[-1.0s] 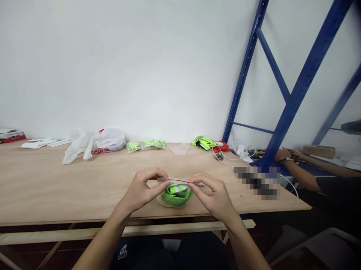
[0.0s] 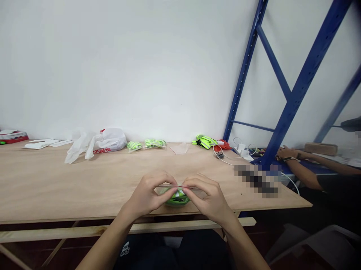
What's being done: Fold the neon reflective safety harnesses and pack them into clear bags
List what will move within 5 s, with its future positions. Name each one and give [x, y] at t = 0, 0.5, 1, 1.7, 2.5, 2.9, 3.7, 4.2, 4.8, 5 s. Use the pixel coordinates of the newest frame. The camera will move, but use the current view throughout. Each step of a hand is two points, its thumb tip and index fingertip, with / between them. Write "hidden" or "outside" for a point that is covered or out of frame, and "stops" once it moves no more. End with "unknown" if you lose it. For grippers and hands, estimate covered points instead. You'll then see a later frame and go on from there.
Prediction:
clear zip bag with folded neon harness: [178, 197] [177, 196] [178, 194] [177, 191] [177, 187] [156, 178] [153, 155] [151, 151] stops
left hand: [175, 187]/[177, 189] [176, 188]/[176, 190] [168, 184]/[169, 187] [162, 177]/[160, 182] [171, 192]/[180, 180] [144, 180]/[149, 165] [159, 167]/[163, 162] [158, 163]/[158, 159] [164, 166]/[169, 164] [177, 159]/[180, 155]
right hand: [185, 187]/[181, 191] [185, 188]/[182, 192] [190, 186]/[187, 188] [197, 181]/[195, 186] [199, 180]/[197, 181] unknown

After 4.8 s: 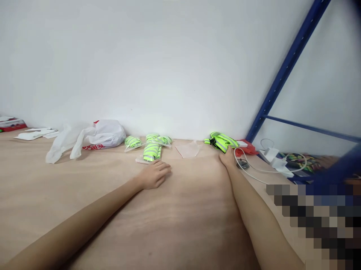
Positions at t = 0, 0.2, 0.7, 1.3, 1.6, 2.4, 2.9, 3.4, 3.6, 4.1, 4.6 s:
neon reflective harness with black buckles: [222, 142] [221, 142] [216, 144] [200, 171] [200, 205] [191, 208] [188, 210] [196, 220] [196, 218] [198, 215] [197, 208]
empty clear zip bag: [189, 149] [189, 149] [181, 147] stops
left hand: [165, 177]/[172, 174] [184, 166]/[188, 161] [187, 159]/[185, 158] [183, 158]/[186, 154] [193, 179]/[194, 178] [173, 191]/[183, 179] [171, 180]/[178, 169] [184, 202]/[185, 171] [184, 204]/[187, 175] [179, 197]/[184, 174] [166, 182]/[173, 167]
right hand: [222, 154]/[229, 145] [219, 153]/[223, 147] [207, 156]/[205, 154] [189, 196]/[187, 192] [174, 228]/[170, 219] [229, 217]/[219, 200] [234, 217]/[224, 194] [209, 224]/[200, 197] [210, 219]/[201, 192] [214, 212]/[206, 193] [240, 199]/[235, 195]

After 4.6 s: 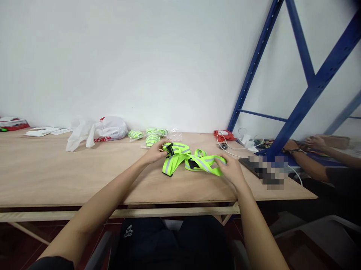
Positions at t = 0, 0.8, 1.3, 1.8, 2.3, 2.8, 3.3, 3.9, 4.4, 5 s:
neon reflective harness with black buckles: [189, 159] [178, 161] [166, 159] [149, 157] [154, 159] [150, 156] [151, 157] [163, 153] [162, 168] [162, 168]
right hand: [217, 159]/[214, 159] [244, 153]/[247, 149] [249, 155]/[248, 149] [203, 165]/[201, 163] [203, 182]/[193, 166] [207, 166]/[201, 161] [219, 158]/[217, 155] [234, 164]/[232, 163] [236, 175]/[230, 172] [183, 193]/[181, 180]

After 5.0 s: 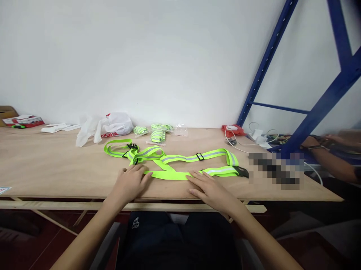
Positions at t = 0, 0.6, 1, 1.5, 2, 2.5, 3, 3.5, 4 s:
neon reflective harness with black buckles: [167, 164] [171, 165] [172, 163] [172, 165] [175, 166] [175, 166] stops
left hand: [150, 172]/[149, 172] [141, 166]/[139, 160] [149, 163]/[147, 152] [148, 178]/[147, 177] [140, 162]/[146, 155] [140, 166]/[142, 163] [134, 173]/[133, 170] [113, 171]/[112, 167] [131, 169]/[123, 174]
right hand: [189, 189]/[186, 176] [197, 186]/[194, 175] [199, 181]/[197, 175] [185, 189]/[180, 181] [196, 183]/[192, 178] [199, 181]/[197, 178] [202, 179]/[200, 177] stops

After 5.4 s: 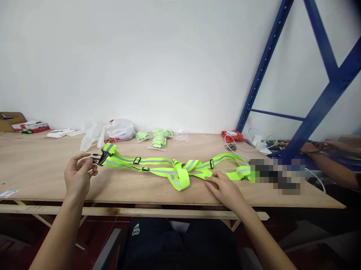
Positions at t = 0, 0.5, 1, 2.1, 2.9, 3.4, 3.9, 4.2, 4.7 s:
neon reflective harness with black buckles: [180, 170] [180, 172] [182, 172] [181, 173] [183, 173] [181, 178] [180, 175] [180, 172] [179, 171]
left hand: [96, 157]/[91, 155] [106, 168]/[106, 166] unknown
right hand: [208, 182]/[205, 180] [208, 182]/[205, 180] [208, 181]/[205, 180] [211, 181]/[206, 180] [216, 174]/[213, 175] [199, 178]/[190, 169] [193, 163]/[184, 162] [195, 161]/[186, 159] [192, 162]/[186, 157]

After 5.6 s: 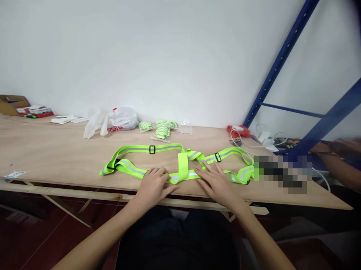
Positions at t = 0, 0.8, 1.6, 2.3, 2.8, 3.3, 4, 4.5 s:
neon reflective harness with black buckles: [183, 164] [179, 162] [179, 163] [179, 162] [178, 164] [175, 160] [172, 161] [177, 160]
left hand: [177, 185]/[169, 184] [168, 176]/[163, 181] [169, 176]/[170, 180] [169, 176]/[169, 172] [236, 206]/[233, 179] [224, 200]/[217, 174] [221, 207]/[213, 185] [186, 176]/[190, 172]
right hand: [200, 179]/[193, 172] [238, 171]/[237, 174] [212, 180]/[209, 170] [276, 185]/[271, 171] [259, 188]/[255, 178] [284, 202]/[272, 192] [265, 170]/[258, 167] [207, 173]/[199, 166]

